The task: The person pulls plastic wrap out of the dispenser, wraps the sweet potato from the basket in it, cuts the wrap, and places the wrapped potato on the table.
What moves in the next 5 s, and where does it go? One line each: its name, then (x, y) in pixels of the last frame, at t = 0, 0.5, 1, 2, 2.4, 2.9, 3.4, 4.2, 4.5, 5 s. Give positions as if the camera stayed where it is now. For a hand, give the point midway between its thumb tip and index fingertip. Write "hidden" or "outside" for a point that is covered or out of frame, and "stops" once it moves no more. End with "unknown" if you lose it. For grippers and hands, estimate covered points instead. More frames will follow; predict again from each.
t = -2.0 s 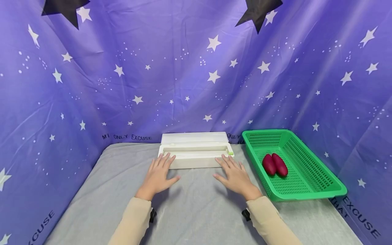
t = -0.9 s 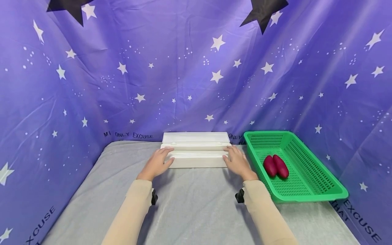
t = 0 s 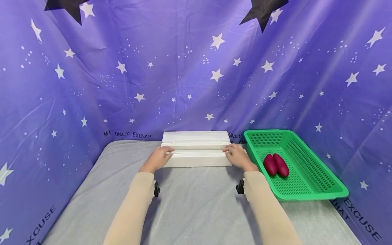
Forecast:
clear plastic wrap sheet: hidden (198, 152) (198, 152) (198, 151) (198, 149) (198, 147) (198, 146) (199, 144) stops
left hand: (175, 152) (175, 154) (174, 153) (173, 149) (173, 146) (172, 143) (172, 141) (171, 138) (170, 136) (169, 133)
right hand: (228, 152) (228, 153) (229, 152) (228, 150) (228, 146) (229, 143) (230, 141) (232, 139) (233, 137) (234, 134)

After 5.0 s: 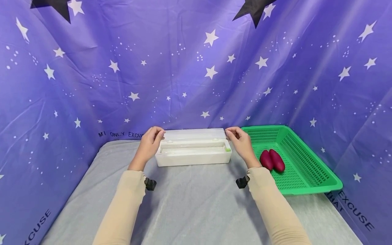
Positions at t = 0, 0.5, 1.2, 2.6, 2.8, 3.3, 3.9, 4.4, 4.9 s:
clear plastic wrap sheet: (195, 140) (195, 139) (195, 137) (196, 130) (196, 130) (196, 133) (196, 140) (197, 149) (198, 159)
left hand: (165, 132) (164, 131) (161, 125) (158, 114) (157, 114) (157, 120) (162, 127) (165, 138) (171, 153)
right hand: (230, 131) (231, 129) (234, 123) (241, 113) (241, 114) (242, 121) (240, 129) (236, 140) (233, 155)

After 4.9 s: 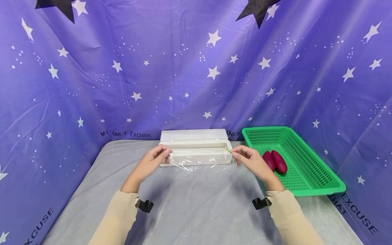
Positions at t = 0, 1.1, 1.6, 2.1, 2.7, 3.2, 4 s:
clear plastic wrap sheet: (200, 159) (202, 180) (199, 186) (199, 188) stops
left hand: (173, 153) (173, 200) (173, 206) (171, 212) (177, 205) (179, 191) (184, 176)
right hand: (235, 156) (236, 200) (233, 206) (231, 211) (230, 207) (233, 191) (247, 167)

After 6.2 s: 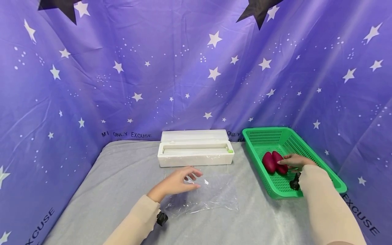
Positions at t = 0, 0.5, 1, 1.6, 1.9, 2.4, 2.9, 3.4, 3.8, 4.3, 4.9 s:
purple sweet potato: (280, 163) (280, 163) (282, 161) (283, 157) (278, 154) (271, 152) (258, 153) (244, 158) (234, 163) (225, 168) (213, 171)
left hand: (204, 182) (207, 183) (208, 183) (209, 181) (212, 178) (214, 175) (215, 171) (222, 167) (223, 163) (221, 165) (208, 170)
right hand: (287, 160) (287, 164) (289, 163) (291, 158) (286, 155) (277, 153) (264, 153) (251, 159) (241, 164) (232, 168) (221, 172)

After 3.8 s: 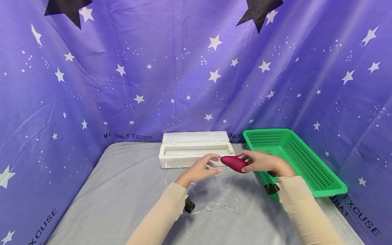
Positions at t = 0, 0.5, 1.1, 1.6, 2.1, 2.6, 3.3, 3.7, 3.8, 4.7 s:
purple sweet potato: (235, 164) (226, 168) (214, 171) (207, 178) (204, 189) (204, 195) stops
left hand: (224, 164) (222, 166) (209, 171) (202, 179) (201, 191) (200, 198) (196, 199) (192, 207) (192, 211) (189, 209)
right hand: (242, 165) (233, 169) (221, 173) (215, 179) (213, 190) (212, 196) (214, 196) (223, 204) (225, 208) (226, 208)

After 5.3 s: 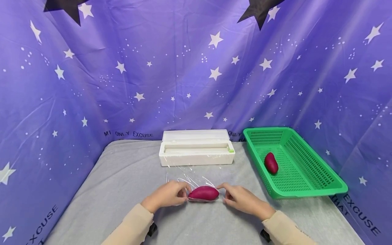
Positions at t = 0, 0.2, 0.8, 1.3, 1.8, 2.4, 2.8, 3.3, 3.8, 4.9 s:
clear plastic wrap sheet: (201, 181) (201, 181) (200, 177) (200, 175) (200, 174) (200, 173) (200, 173) (199, 172) (198, 170) (198, 168)
purple sweet potato: (203, 194) (203, 194) (203, 190) (202, 187) (202, 186) (203, 188) (203, 187) (201, 184) (199, 183) (199, 178)
left hand: (191, 198) (190, 197) (191, 190) (190, 185) (191, 179) (202, 192) (200, 190) (199, 186) (198, 185) (196, 180)
right hand: (224, 197) (222, 196) (222, 186) (221, 183) (221, 184) (220, 185) (221, 184) (218, 175) (211, 184) (209, 179)

